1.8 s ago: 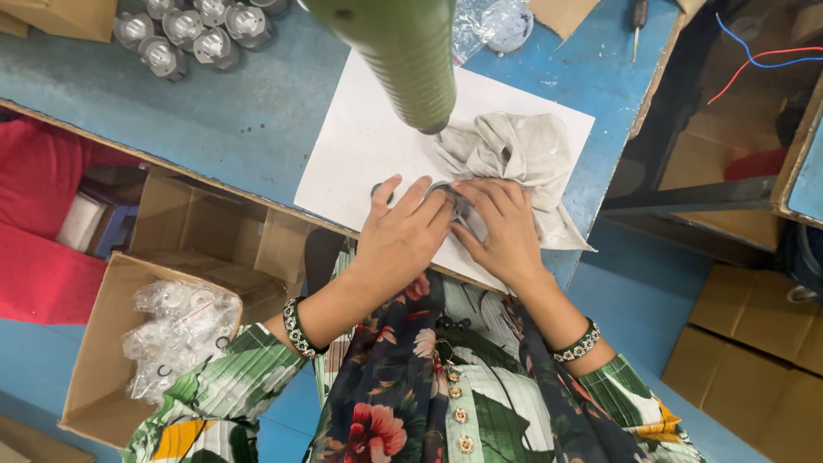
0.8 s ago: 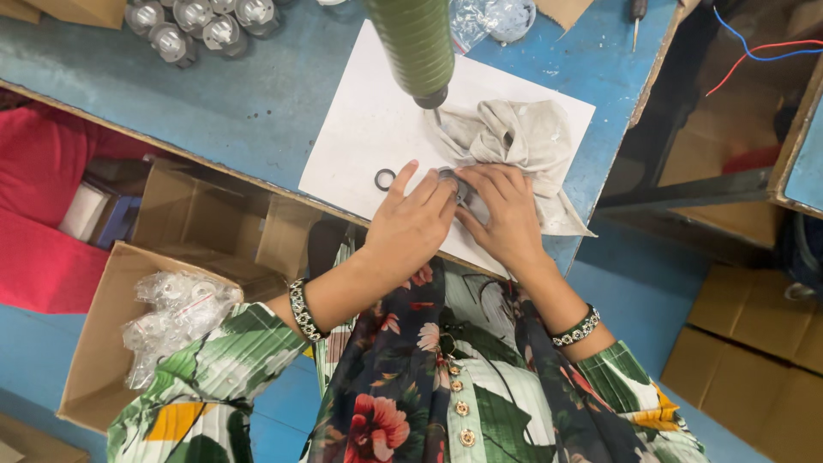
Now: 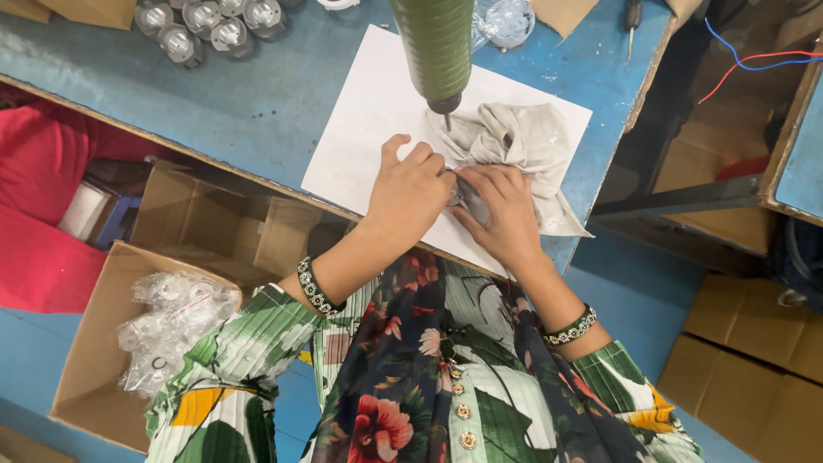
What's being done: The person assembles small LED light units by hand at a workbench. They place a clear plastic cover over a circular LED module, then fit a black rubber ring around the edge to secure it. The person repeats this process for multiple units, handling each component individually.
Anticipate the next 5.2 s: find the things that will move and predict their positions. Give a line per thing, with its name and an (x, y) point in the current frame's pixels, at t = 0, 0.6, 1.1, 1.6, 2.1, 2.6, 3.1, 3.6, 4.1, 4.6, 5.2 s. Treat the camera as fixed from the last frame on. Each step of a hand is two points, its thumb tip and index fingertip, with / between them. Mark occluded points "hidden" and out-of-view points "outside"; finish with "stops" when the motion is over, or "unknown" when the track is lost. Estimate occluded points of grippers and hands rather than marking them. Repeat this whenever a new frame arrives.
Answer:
clear plastic lens cover: (442, 187) (430, 191) (373, 242) (387, 235) (403, 255) (417, 270) (427, 278) (437, 274) (428, 275) (425, 266) (422, 257)
black rubber ring: (387, 178) (387, 178) (387, 178) (410, 216) (433, 265) (430, 273) (440, 272) (419, 282) (411, 283) (412, 286) (409, 262)
left hand: (447, 196)/(446, 185) (422, 189)/(427, 188) (357, 243)/(369, 243) (370, 237)/(382, 236) (384, 259)/(395, 252) (404, 273)/(403, 261) (407, 300)/(416, 280) (410, 307)/(419, 287) (417, 285)/(414, 262) (418, 289)/(412, 275) (413, 260)/(414, 247)
right hand: (452, 213)/(461, 171) (457, 210)/(465, 167) (434, 198)/(435, 169) (433, 224)/(423, 198) (476, 251)/(439, 245) (473, 261)/(440, 253) (471, 260)/(443, 250) (467, 261)/(434, 254) (445, 276)/(430, 254) (447, 279)/(446, 262) (439, 265)/(431, 244)

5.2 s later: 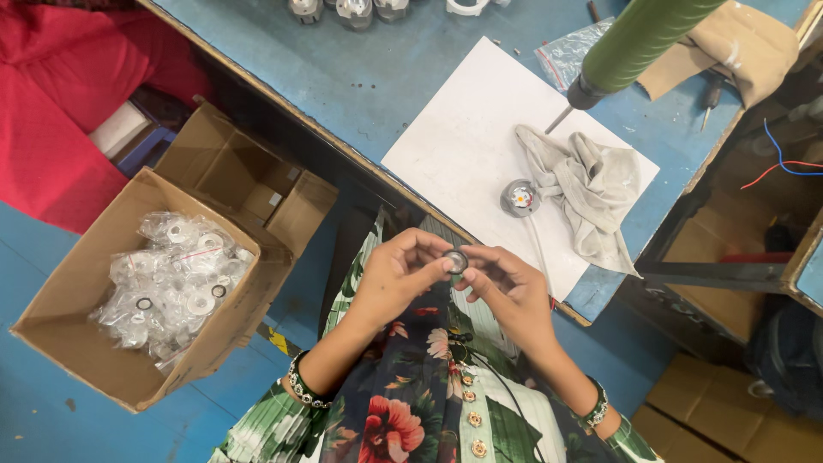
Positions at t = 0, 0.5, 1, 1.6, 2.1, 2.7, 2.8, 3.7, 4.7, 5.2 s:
clear plastic lens cover: (454, 262) (457, 274) (452, 286) (463, 283) (473, 287) (472, 288) (472, 289) (476, 286) (473, 273) (483, 276)
black rubber ring: (455, 261) (462, 274) (456, 285) (464, 283) (473, 287) (472, 288) (472, 288) (476, 284) (485, 273) (491, 277)
left hand: (447, 263)/(448, 251) (450, 271)/(460, 260) (452, 280)/(455, 271) (447, 286)/(464, 266) (455, 294)/(466, 271) (455, 294)/(466, 272) (457, 293)/(466, 272) (454, 282)/(474, 270) (461, 284)/(458, 274) (471, 292)/(471, 282)
right hand: (470, 274)/(464, 252) (471, 291)/(473, 263) (460, 299)/(467, 269) (459, 299)/(471, 265) (466, 308)/(480, 270) (485, 298)/(479, 272) (485, 298)/(479, 272) (488, 293)/(485, 268) (485, 291)/(491, 276) (490, 295)/(488, 288)

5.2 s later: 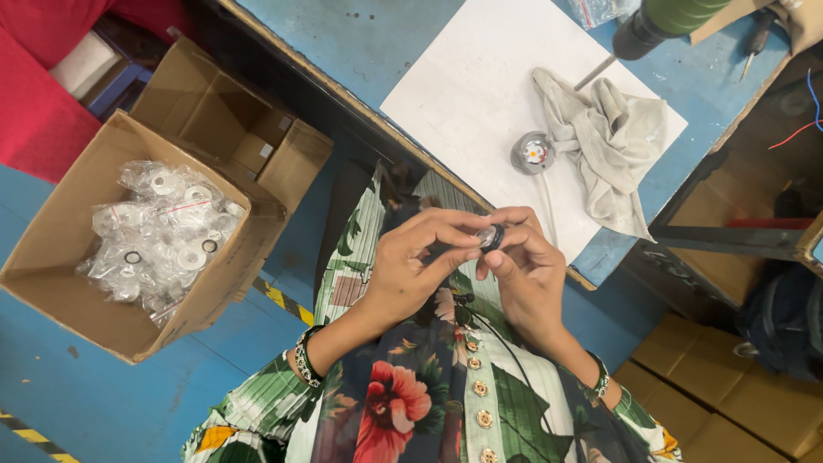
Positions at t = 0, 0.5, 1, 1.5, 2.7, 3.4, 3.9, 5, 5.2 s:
clear plastic lens cover: (486, 237) (481, 239) (478, 246) (478, 235) (465, 238) (471, 248) (473, 252) (468, 241) (465, 241)
black rubber ring: (494, 238) (485, 238) (479, 242) (483, 232) (482, 238) (471, 248) (475, 248) (468, 241) (465, 241)
left hand: (473, 253)/(473, 243) (471, 251)/(468, 234) (470, 255)/(472, 229) (466, 241)/(462, 229) (451, 239)/(454, 228) (461, 251)/(457, 235) (465, 255)/(463, 240) (466, 259)/(472, 224) (467, 259)/(469, 223)
right hand: (492, 256)/(490, 249) (493, 251)/(489, 228) (493, 253)/(487, 235) (497, 241)/(490, 234) (478, 256)/(484, 248) (468, 261)/(499, 230) (483, 259)/(478, 231) (481, 246)/(473, 230) (480, 249)/(474, 232)

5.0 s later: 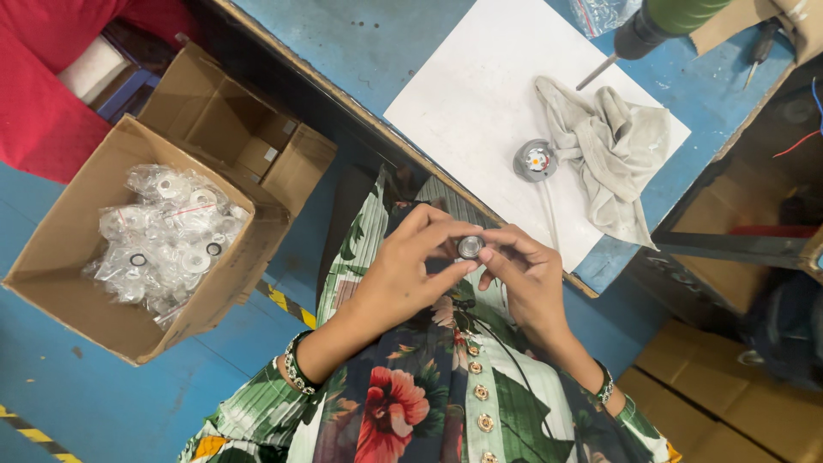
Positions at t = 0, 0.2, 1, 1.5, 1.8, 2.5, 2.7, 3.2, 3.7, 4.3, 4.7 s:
round grey LED module with white cable: (535, 161) (535, 161) (535, 161) (535, 161) (535, 161) (518, 166) stops
clear plastic lens cover: (471, 247) (468, 247) (516, 161) (502, 168) (501, 168) (506, 169) (509, 170) (515, 172) stops
black rubber ring: (471, 247) (468, 247) (516, 161) (503, 169) (502, 168) (507, 168) (511, 169) stops
left hand: (469, 265)/(475, 230) (470, 265)/(472, 229) (512, 177)/(526, 151) (489, 181)/(512, 153) (496, 173)/(501, 157) (501, 163)/(503, 147) (505, 166)/(503, 149) (510, 168)/(509, 152) (512, 165)/(512, 150) (519, 160)/(512, 145) (513, 151)/(511, 143)
right hand: (484, 252)/(476, 236) (483, 254)/(476, 238) (491, 195)/(552, 140) (485, 191)/(530, 138) (483, 192)/(524, 144) (499, 191)/(513, 178) (502, 193)/(512, 182) (507, 193)/(525, 186) (508, 192)/(525, 181) (508, 190)/(521, 174) (500, 191)/(544, 149)

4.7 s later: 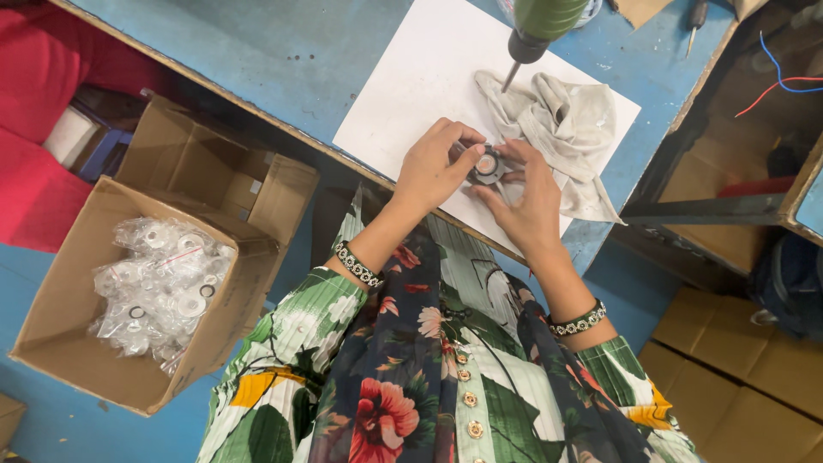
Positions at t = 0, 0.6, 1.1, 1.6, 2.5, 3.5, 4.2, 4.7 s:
round grey LED module with white cable: (485, 166) (495, 154) (504, 141) (493, 166) (479, 171) stops
clear plastic lens cover: (485, 163) (479, 164) (474, 165) hidden hidden (432, 198) (457, 196) (456, 197)
black rubber ring: (485, 163) (494, 152) (503, 141) (493, 166) (475, 172) (526, 173) stops
left hand: (479, 149)/(478, 142) (454, 141)/(487, 139) (458, 135)/(499, 133) (491, 182)/(490, 167) (455, 172)/(463, 184) (436, 189)/(456, 174) (450, 195)/(454, 185) (454, 197)/(458, 187)
right hand: (474, 190)/(510, 142) (505, 172)/(488, 140) (517, 160)/(507, 122) (496, 180)/(505, 143) (475, 192)/(497, 146) (521, 188)/(534, 159) (525, 183)/(534, 163) (517, 184)/(527, 157)

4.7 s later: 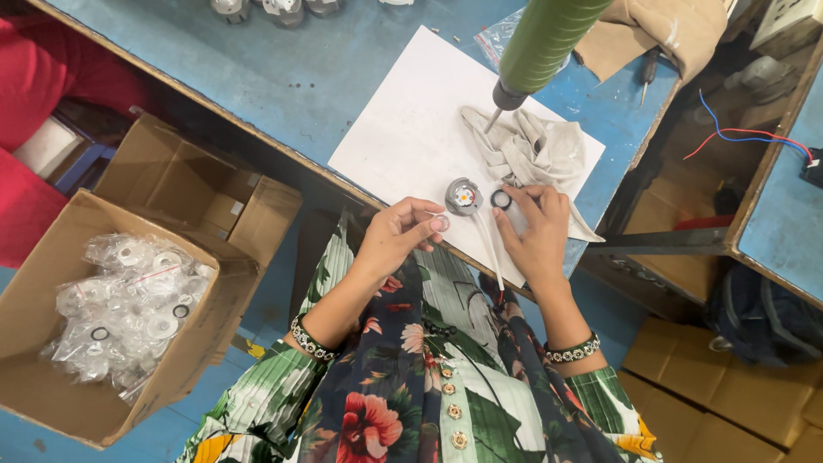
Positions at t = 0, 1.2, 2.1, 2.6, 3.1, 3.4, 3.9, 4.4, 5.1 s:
round grey LED module with white cable: (463, 195) (463, 195) (463, 195) (463, 195) (463, 195) (468, 203) (456, 208) (479, 237) (479, 269)
clear plastic lens cover: (438, 223) (455, 200) (453, 202) (454, 204) (454, 203) (454, 203) (441, 206) hidden hidden
left hand: (438, 222)/(440, 214) (458, 214)/(460, 185) (444, 208)/(444, 188) (450, 225)/(450, 207) (454, 213)/(445, 200) (456, 210)/(452, 192) (449, 208)/(444, 195) (461, 250)/(461, 232) (439, 286)/(453, 276)
right hand: (496, 212)/(505, 188) (482, 235)/(487, 214) (469, 239)/(476, 210) (454, 233)/(463, 203) (459, 232)/(473, 199) (456, 233)/(473, 196) (472, 219)/(463, 202) (492, 243)/(478, 202) (495, 288)/(475, 241)

